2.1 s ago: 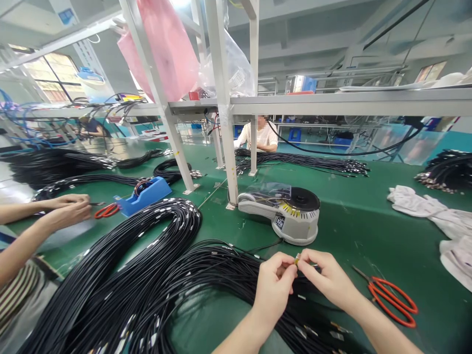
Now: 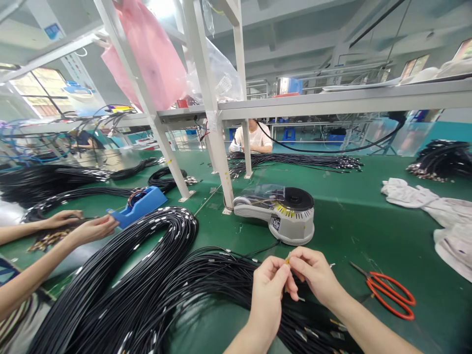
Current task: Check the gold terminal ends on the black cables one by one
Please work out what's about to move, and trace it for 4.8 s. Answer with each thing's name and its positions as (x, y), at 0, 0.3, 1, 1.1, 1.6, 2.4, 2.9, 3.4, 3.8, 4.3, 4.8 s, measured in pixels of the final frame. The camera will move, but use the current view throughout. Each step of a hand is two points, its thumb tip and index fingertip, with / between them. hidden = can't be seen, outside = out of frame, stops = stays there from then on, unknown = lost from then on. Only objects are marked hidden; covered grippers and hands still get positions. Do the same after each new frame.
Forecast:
black cable with metal connector: (288, 261) (286, 257) (291, 269) (292, 265) (289, 257) hidden hidden hidden hidden hidden hidden
black cable with metal connector: hidden hidden hidden hidden hidden hidden hidden (302, 271) (292, 260) (283, 252) (285, 252)
small piece of yellow tape: hidden hidden hidden hidden hidden (289, 214) (334, 238) (315, 245) (296, 235) (285, 254) (284, 255)
left hand: (289, 263)/(290, 271) (285, 259)/(286, 271) (290, 263)/(291, 279) (291, 264)/(292, 274) (288, 263)/(286, 273) (325, 333)/(325, 303) (347, 339)/(337, 327) (301, 266)/(301, 280) (296, 261)/(293, 268) (284, 254)/(283, 260) (284, 259)/(285, 261)
right hand: (289, 257)/(291, 268) (290, 253)/(287, 256) (292, 267)/(293, 271) (294, 260)/(298, 269) (291, 260)/(293, 269) (292, 212)/(294, 218) (335, 242)/(339, 252) (319, 261)/(314, 250) (293, 251)/(295, 243) (287, 256)/(296, 270) (286, 255)/(293, 269)

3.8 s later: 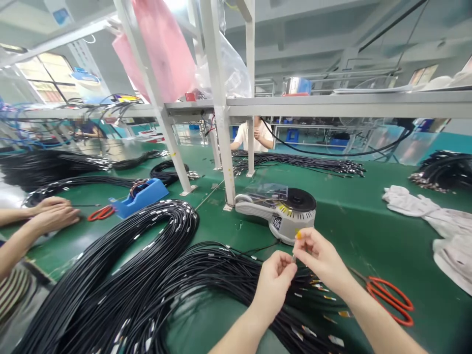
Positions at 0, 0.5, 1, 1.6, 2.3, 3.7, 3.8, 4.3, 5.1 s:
black cable with metal connector: (294, 259) (284, 250) (286, 251) (287, 255) (284, 256) (285, 250) (284, 251) (287, 255) (298, 261)
small piece of yellow tape: (299, 235) (287, 253) (286, 254) (287, 256) (287, 258) (284, 254) (284, 253) (286, 257) (298, 264)
left hand: (297, 260)/(294, 267) (286, 253)/(284, 258) (285, 257)/(286, 260) (289, 259)/(288, 264) (282, 251)/(283, 263) (287, 255)/(289, 265) (287, 255)/(288, 267) (291, 260)/(290, 271) (302, 275)/(301, 281)
right hand: (295, 250)/(297, 243) (288, 255)/(296, 269) (287, 254)/(293, 268) (288, 255)/(296, 268) (289, 254)/(286, 254) (292, 243)/(284, 242) (287, 252)/(287, 255) (289, 254)/(289, 258) (301, 223)/(297, 225)

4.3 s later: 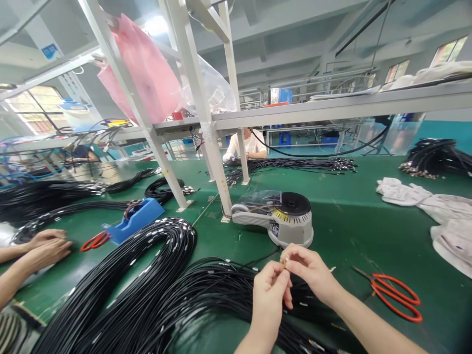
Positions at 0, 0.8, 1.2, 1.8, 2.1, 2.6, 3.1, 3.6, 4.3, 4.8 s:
black cable with metal connector: (285, 264) (298, 268) hidden hidden hidden hidden hidden hidden hidden hidden
black cable with metal connector: hidden hidden hidden hidden hidden (310, 277) (281, 260) (280, 268) (281, 257) (283, 257)
small piece of yellow tape: (285, 265) (298, 271) hidden hidden hidden hidden hidden hidden hidden hidden
small piece of yellow tape: hidden hidden (280, 216) (337, 277) (336, 248) (307, 242) (289, 236) (286, 242) (284, 258) (283, 261)
left hand: (289, 268)/(290, 280) (303, 282)/(303, 289) (340, 353)/(337, 317) (337, 353)/(334, 341) (323, 314)/(328, 325) (309, 283)/(310, 292) (287, 264)/(284, 273) (280, 264)/(278, 283) (281, 258)/(284, 261) (280, 262)/(287, 264)
right hand: (286, 262)/(288, 266) (296, 227)/(293, 229) (281, 215)/(282, 221) (338, 280)/(336, 294) (340, 265)/(329, 250) (308, 263)/(302, 249) (287, 253)/(283, 243) (282, 260)/(280, 247) (284, 258)/(293, 275) (282, 259)/(292, 277)

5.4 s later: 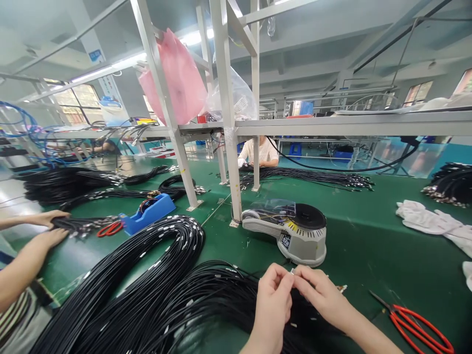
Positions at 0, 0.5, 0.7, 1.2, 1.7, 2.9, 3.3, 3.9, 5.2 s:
black cable with metal connector: hidden hidden hidden hidden hidden hidden hidden (316, 314) (307, 284)
small piece of yellow tape: hidden hidden hidden hidden hidden hidden (289, 224) (336, 246) (317, 242)
left hand: (292, 268)/(287, 282) (294, 272)/(286, 276) (295, 272)/(287, 278) (295, 272)/(294, 283) (294, 270)/(293, 286) outside/(350, 334) outside (321, 314)/(324, 330) (307, 285)/(310, 287)
right hand: (292, 276)/(300, 292) (300, 267)/(292, 265) (296, 268)/(296, 279) (296, 268)/(298, 280) (299, 276)/(290, 265) (311, 240)/(308, 242) (292, 222)/(293, 231) (340, 264)/(331, 246) (312, 267)/(312, 239)

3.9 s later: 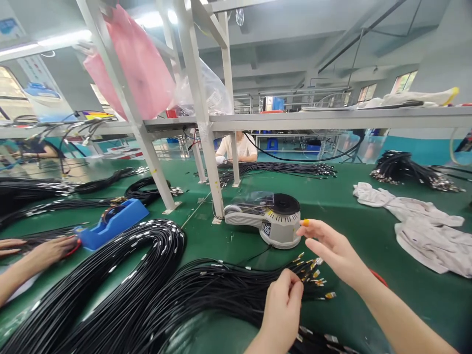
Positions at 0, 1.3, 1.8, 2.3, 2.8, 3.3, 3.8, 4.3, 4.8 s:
black cable with metal connector: (294, 283) (285, 259) (275, 254) (276, 254) (273, 256) (269, 249) (275, 255) (270, 254) (279, 259)
small piece of yellow tape: (305, 223) (291, 223) (276, 258) (275, 258) (274, 255) (272, 252) (275, 258) (270, 259) (279, 263)
left hand: (297, 282)/(300, 294) (284, 260)/(287, 262) (278, 256)/(276, 262) (281, 259)/(279, 266) (273, 255)/(271, 271) (273, 255)/(267, 259) (277, 259)/(275, 271) (271, 258)/(276, 268) (282, 262)/(279, 267)
right hand: (309, 237)/(302, 224) (288, 244)/(287, 221) (278, 255)/(284, 270) (278, 255)/(285, 270) (273, 259)/(280, 272) (284, 241)/(278, 243) (277, 250)/(279, 259) (274, 245)/(275, 254) (279, 255)/(285, 263)

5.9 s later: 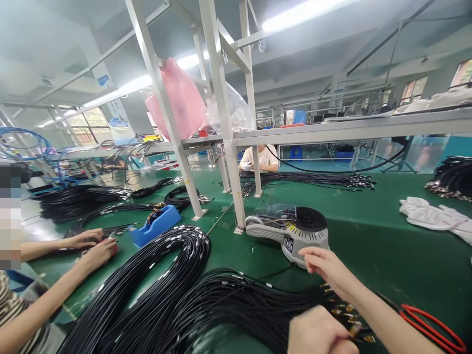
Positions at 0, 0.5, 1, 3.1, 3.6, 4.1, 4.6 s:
black cable with metal connector: hidden hidden hidden hidden (315, 289) (309, 286) (299, 279)
small piece of yellow tape: hidden (288, 227) (312, 253) (308, 270) (309, 249) (311, 258) (303, 284)
right hand: (303, 255)/(300, 254) (288, 225)/(289, 229) (312, 253)/(314, 270) (319, 300)/(303, 264) (316, 284)/(304, 244) (312, 272)/(305, 266) (303, 281)/(314, 302)

